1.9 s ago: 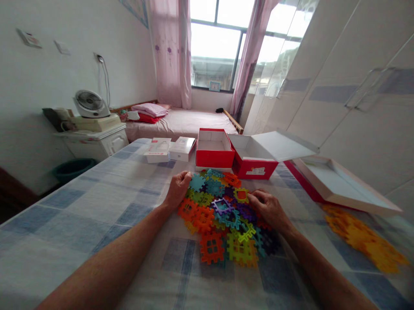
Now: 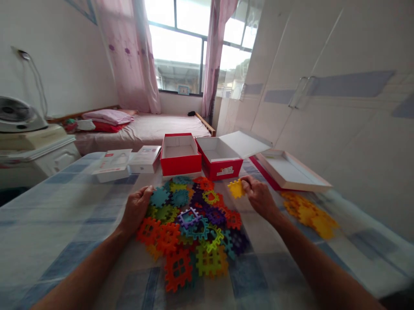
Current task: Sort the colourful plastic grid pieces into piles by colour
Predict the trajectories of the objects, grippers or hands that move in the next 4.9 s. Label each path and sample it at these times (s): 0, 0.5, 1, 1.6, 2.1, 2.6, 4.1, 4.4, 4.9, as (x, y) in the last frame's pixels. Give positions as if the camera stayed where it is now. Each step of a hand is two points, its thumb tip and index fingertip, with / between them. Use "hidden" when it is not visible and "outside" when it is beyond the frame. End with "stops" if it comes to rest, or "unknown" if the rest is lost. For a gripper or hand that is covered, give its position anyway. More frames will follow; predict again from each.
small yellow grid piece: (236, 188) (291, 208) hidden hidden hidden hidden hidden hidden hidden
yellow open square frame piece: hidden hidden hidden (189, 190) (240, 191) (298, 208) (299, 215) (299, 215) hidden
lime green open frame piece: (215, 239) (215, 239) (215, 239) (215, 239) (215, 239) (215, 239) (218, 244) (212, 248) (283, 211)
left hand: (156, 188)/(155, 198) (156, 190)/(156, 197) (155, 187)/(157, 196) (147, 185)/(158, 190) (149, 186)/(158, 190) stops
right hand: (244, 182)/(239, 182) (286, 208)/(285, 197) (259, 197)/(254, 194) (192, 194)/(191, 189) (246, 189)/(244, 189) (294, 199)/(291, 194) (223, 239)/(217, 234) (215, 247)/(212, 240) (287, 207)/(287, 203)

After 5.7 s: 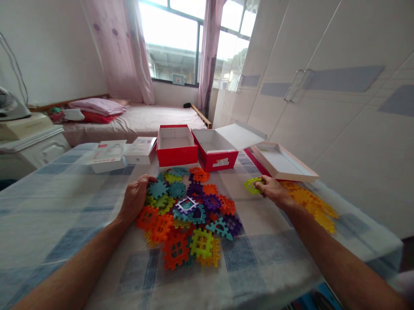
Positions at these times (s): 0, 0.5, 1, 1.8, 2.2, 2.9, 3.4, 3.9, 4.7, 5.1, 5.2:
lime green open frame piece: (254, 185) (240, 183) (240, 183) (240, 183) (240, 183) (240, 183) (240, 183) (240, 183) hidden hidden hidden
lime green window square piece: (201, 243) (201, 243) (198, 229) (242, 182) (249, 184) (249, 184) (249, 184) (249, 184) hidden hidden hidden
lime green gear piece: hidden hidden hidden hidden (181, 218) (184, 211) (189, 190) (176, 175) (217, 167) (253, 175) (251, 181)
left hand: (149, 176)/(158, 182) (148, 175)/(159, 181) (149, 175)/(159, 181) (150, 175)/(159, 181) (149, 175)/(159, 181) (148, 175)/(159, 181) (147, 175)/(146, 174) (146, 179)/(149, 175) (143, 179)/(146, 174) stops
right hand: (255, 182)/(254, 183) (234, 206)/(232, 204) (204, 237)/(199, 231) (238, 185)/(239, 177) (201, 208)/(195, 186) (187, 224)/(180, 208) (192, 185)/(189, 188) (174, 175)/(174, 176) (219, 165)/(220, 164) (254, 171)/(256, 170) (257, 172)/(259, 169)

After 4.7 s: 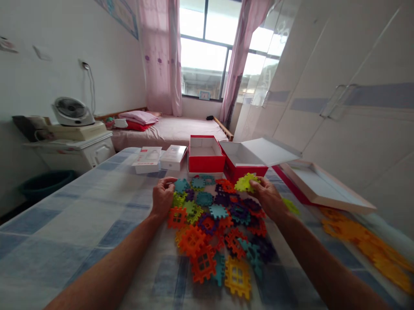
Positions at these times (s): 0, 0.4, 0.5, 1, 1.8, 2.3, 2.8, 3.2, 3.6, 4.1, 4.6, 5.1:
lime green gear piece: (246, 183) (284, 197) (281, 202) (281, 202) (281, 202) (281, 202) (281, 202) (281, 202) (281, 202) hidden hidden hidden
bunch of lime green grid pieces: hidden hidden hidden (180, 197) (180, 197) (180, 197) (180, 197) (182, 196) (178, 200) (246, 187) (271, 202) (271, 202)
left hand: (174, 185)/(177, 181) (174, 185)/(175, 180) (174, 185)/(176, 180) (170, 186)/(172, 179) (170, 186)/(173, 180) (168, 186)/(171, 179) (165, 185)/(168, 177) (161, 182)/(166, 176) (160, 181)/(165, 176) (161, 180)/(166, 177) (163, 180)/(167, 177) (171, 180)/(177, 180)
right hand: (249, 181)/(250, 180) (287, 192)/(288, 191) (290, 193)/(291, 190) (209, 187)/(199, 181) (199, 188)/(198, 181) (201, 186)/(201, 181) (201, 190)/(204, 189) (185, 186)/(184, 188) (177, 197)/(178, 191) (252, 183)/(254, 179) (277, 187)/(280, 180) (223, 219)/(215, 213)

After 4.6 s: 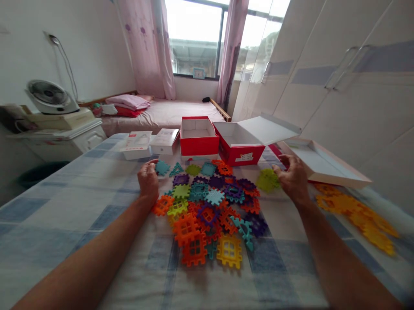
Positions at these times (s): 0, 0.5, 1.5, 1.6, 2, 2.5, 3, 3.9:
lime green window square piece: (178, 208) (178, 208) (186, 180) (191, 173) (181, 213) (177, 219) (262, 179) (266, 180)
left hand: (153, 164)/(158, 161) (161, 164)/(169, 164) stops
right hand: (272, 165)/(276, 158) (215, 199)/(208, 194) (192, 178)/(190, 178) (198, 173)/(195, 171) (193, 208)/(191, 215) (180, 217)/(181, 216) (261, 175)/(259, 169) (263, 188)/(258, 179)

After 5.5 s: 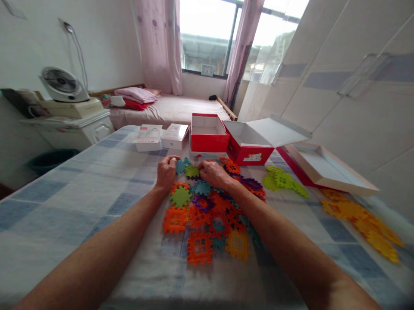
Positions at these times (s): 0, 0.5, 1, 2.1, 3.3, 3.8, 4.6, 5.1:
lime green gear piece: (192, 171) (194, 169) (184, 195) (274, 180) hidden hidden hidden hidden
lime green gear piece: (180, 196) (180, 196) (180, 203) (272, 183) hidden hidden hidden hidden
lime green lattice piece: hidden hidden hidden hidden (203, 193) (201, 179) (250, 181) (274, 182)
right hand: (200, 173)/(197, 170) (192, 173)/(195, 164) (182, 201)/(180, 199) (288, 169)/(288, 160) (204, 195)/(206, 189) (210, 178)/(207, 179) (260, 176)/(255, 173) (207, 198)/(201, 195)

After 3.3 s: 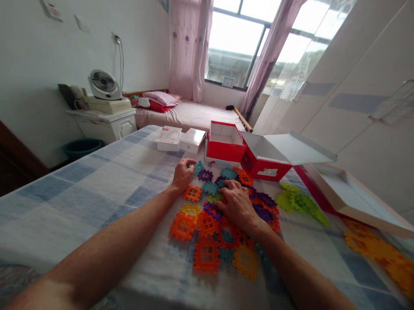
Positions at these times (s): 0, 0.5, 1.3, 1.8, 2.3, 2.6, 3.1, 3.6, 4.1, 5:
lime green lattice piece: (213, 200) (215, 185) (264, 195) (290, 201) stops
yellow square grid piece: (190, 212) (190, 212) (190, 212) (190, 212) (190, 211) (191, 211) (247, 240) (252, 261) (254, 263) (411, 281)
yellow window square piece: (245, 261) (245, 261) (245, 261) (245, 261) (245, 261) (245, 261) (245, 261) (246, 267) (251, 267) (401, 281)
right hand: (215, 202)/(218, 196) (225, 185)/(222, 186) (277, 192)/(271, 188) (220, 205)/(213, 201) (197, 214)/(197, 213) (201, 215)/(199, 208) (256, 232)/(250, 230) (254, 273)/(251, 264) (256, 281)/(252, 277) (413, 286)/outside

